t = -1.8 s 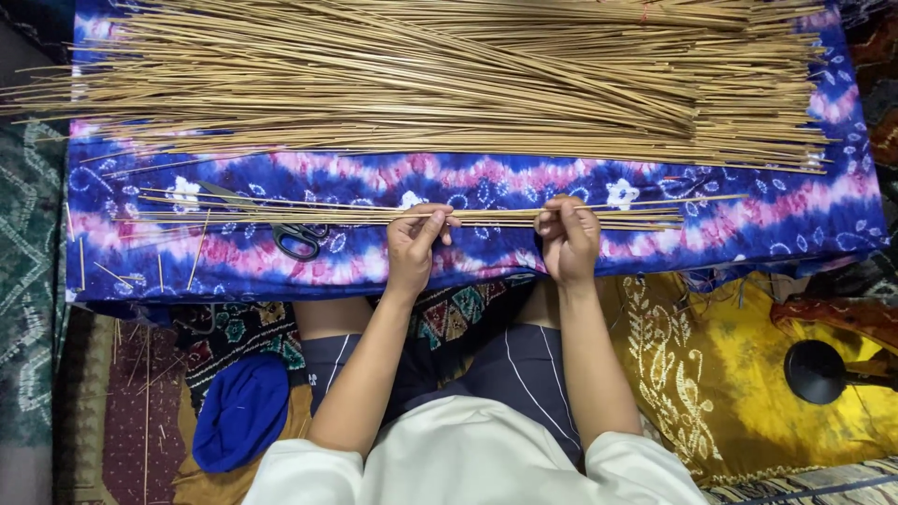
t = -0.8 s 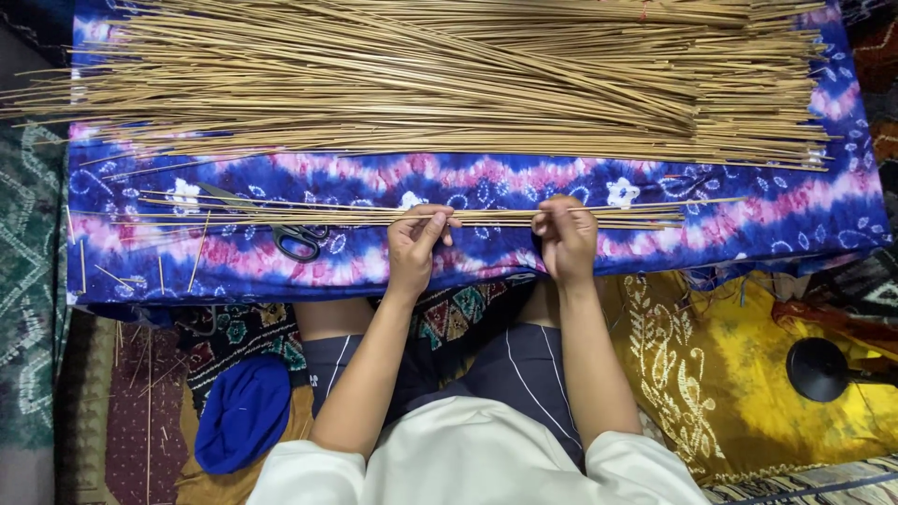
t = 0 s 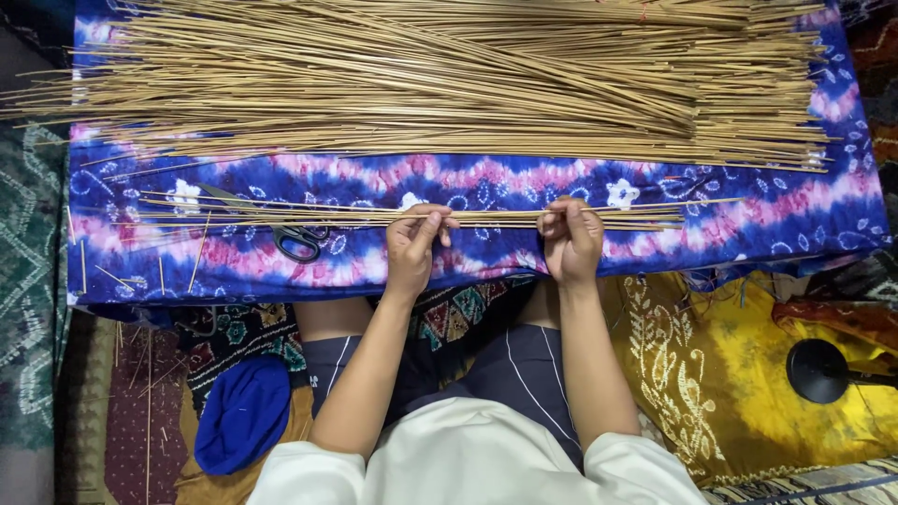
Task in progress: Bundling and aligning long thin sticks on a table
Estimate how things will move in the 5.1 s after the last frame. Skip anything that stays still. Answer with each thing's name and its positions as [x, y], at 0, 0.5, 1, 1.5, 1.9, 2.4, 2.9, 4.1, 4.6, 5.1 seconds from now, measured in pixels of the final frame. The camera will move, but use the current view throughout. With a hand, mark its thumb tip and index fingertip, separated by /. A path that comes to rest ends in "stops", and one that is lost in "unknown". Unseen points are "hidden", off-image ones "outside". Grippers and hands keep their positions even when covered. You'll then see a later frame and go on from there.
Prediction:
right hand: [573, 203]/[555, 206] [563, 203]/[542, 205] [546, 209]/[528, 209] [556, 204]/[538, 206] [576, 202]/[549, 205] [545, 210]/[531, 208] [562, 203]/[546, 202] [579, 199]/[561, 200] [563, 202]/[546, 202] [536, 213]/[524, 213]

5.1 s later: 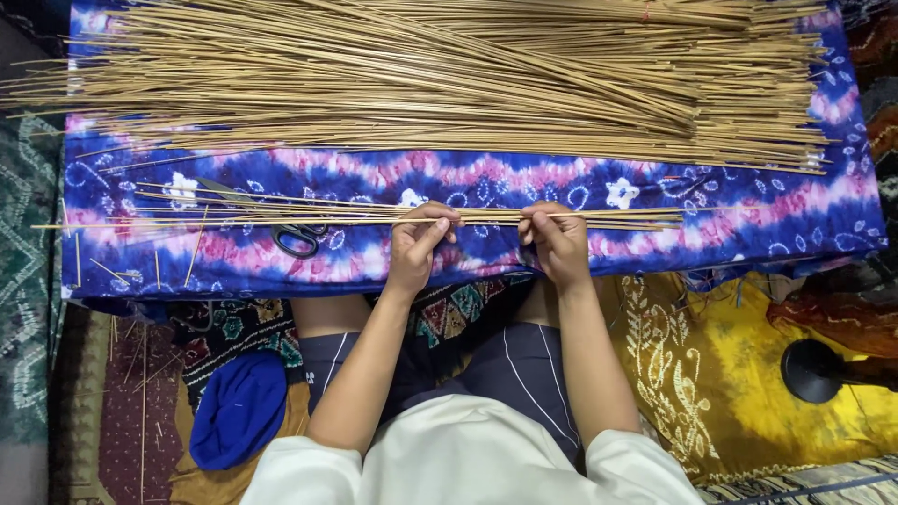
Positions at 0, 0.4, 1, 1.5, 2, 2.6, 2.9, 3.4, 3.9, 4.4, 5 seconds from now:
right hand: [538, 213]/[526, 212] [575, 200]/[557, 200] [570, 204]/[555, 203] [564, 206]/[549, 205] [550, 211]/[538, 209] [568, 202]/[552, 200] [570, 204]/[554, 201] [569, 203]/[553, 201] [569, 206]/[553, 203] [571, 202]/[554, 199] [556, 206]/[540, 205]

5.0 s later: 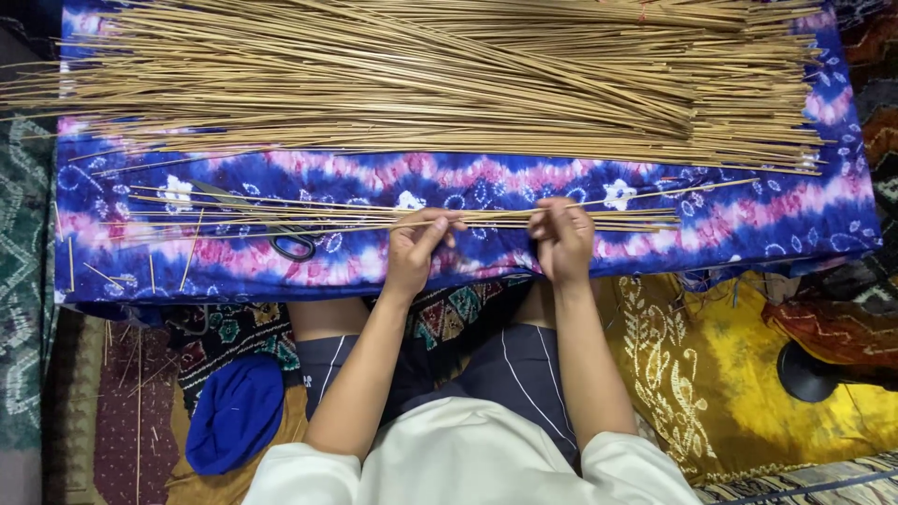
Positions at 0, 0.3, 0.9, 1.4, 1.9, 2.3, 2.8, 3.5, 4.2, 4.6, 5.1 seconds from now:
right hand: [554, 204]/[538, 204] [540, 208]/[527, 209] [559, 201]/[543, 200] [548, 205]/[534, 204] [542, 209]/[526, 208] [570, 199]/[556, 197] [569, 198]/[554, 196] [531, 208]/[523, 205] [566, 199]/[548, 198] [563, 201]/[540, 203] [555, 204]/[534, 201]

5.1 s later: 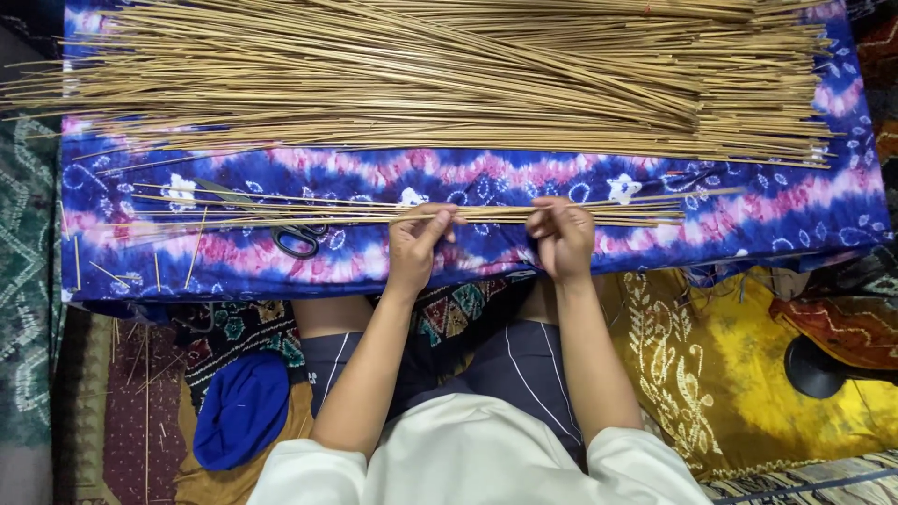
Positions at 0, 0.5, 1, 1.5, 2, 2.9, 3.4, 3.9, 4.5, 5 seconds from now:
left hand: [448, 212]/[457, 207] [445, 211]/[457, 206] [454, 213]/[462, 208] [456, 215]/[462, 210] [451, 213]/[459, 206] [455, 215]/[463, 209] [458, 215]/[464, 209] [456, 215]/[467, 214] [455, 213]/[467, 213] [496, 224]/[502, 216]
right hand: [559, 203]/[538, 200] [557, 200]/[538, 198] [547, 205]/[534, 205] [552, 204]/[540, 204] [548, 204]/[534, 205] [575, 196]/[560, 196] [578, 195]/[562, 194] [568, 197]/[554, 193] [545, 203]/[534, 202] [550, 210]/[540, 210]

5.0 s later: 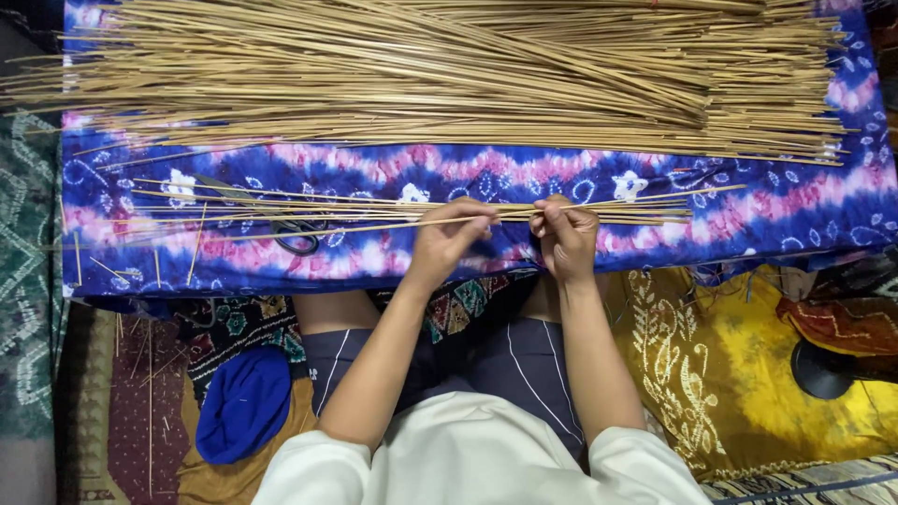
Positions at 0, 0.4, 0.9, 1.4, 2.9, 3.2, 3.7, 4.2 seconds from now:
long thin tan stick: [393, 226] [366, 231] [363, 233] [360, 236] [357, 245] stops
left hand: [494, 220]/[499, 212] [509, 218]/[520, 214] [495, 219]/[501, 217] [497, 224]/[490, 222] [500, 229]/[492, 233] [498, 227]/[489, 234] stops

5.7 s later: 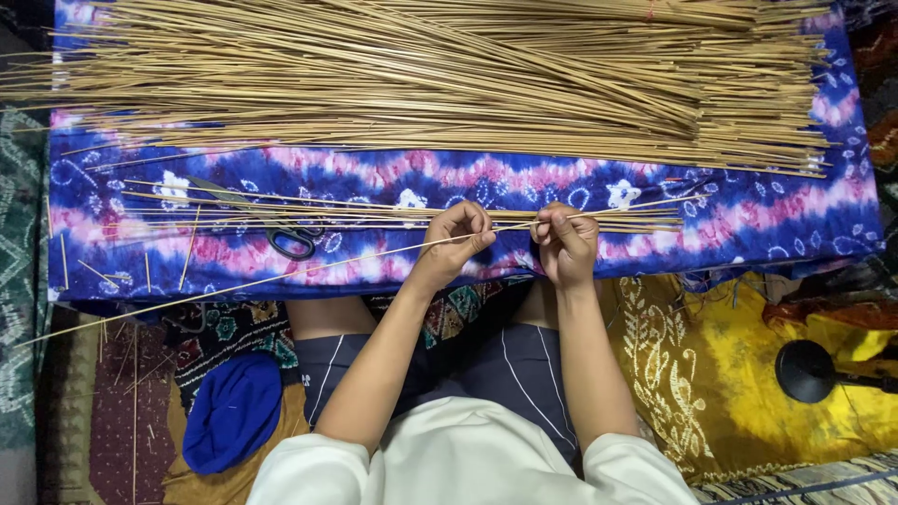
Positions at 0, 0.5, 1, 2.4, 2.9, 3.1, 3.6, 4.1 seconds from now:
long thin tan stick: [356, 258] [359, 254] [363, 248] [384, 208] [387, 212] [380, 212] [370, 213] hidden
left hand: [499, 235]/[476, 238] [497, 232]/[476, 234] [494, 228]/[473, 235] [439, 203]/[440, 209] [415, 204]/[419, 209] [406, 203]/[409, 207] [325, 221]/[318, 220] [415, 220]/[418, 206]
right hand: [557, 215]/[544, 215] [550, 216]/[534, 218] [551, 216]/[533, 220] [586, 201]/[571, 203] [533, 220]/[517, 225] [552, 234]/[554, 228] [552, 216]/[550, 211] [544, 218]/[542, 213]

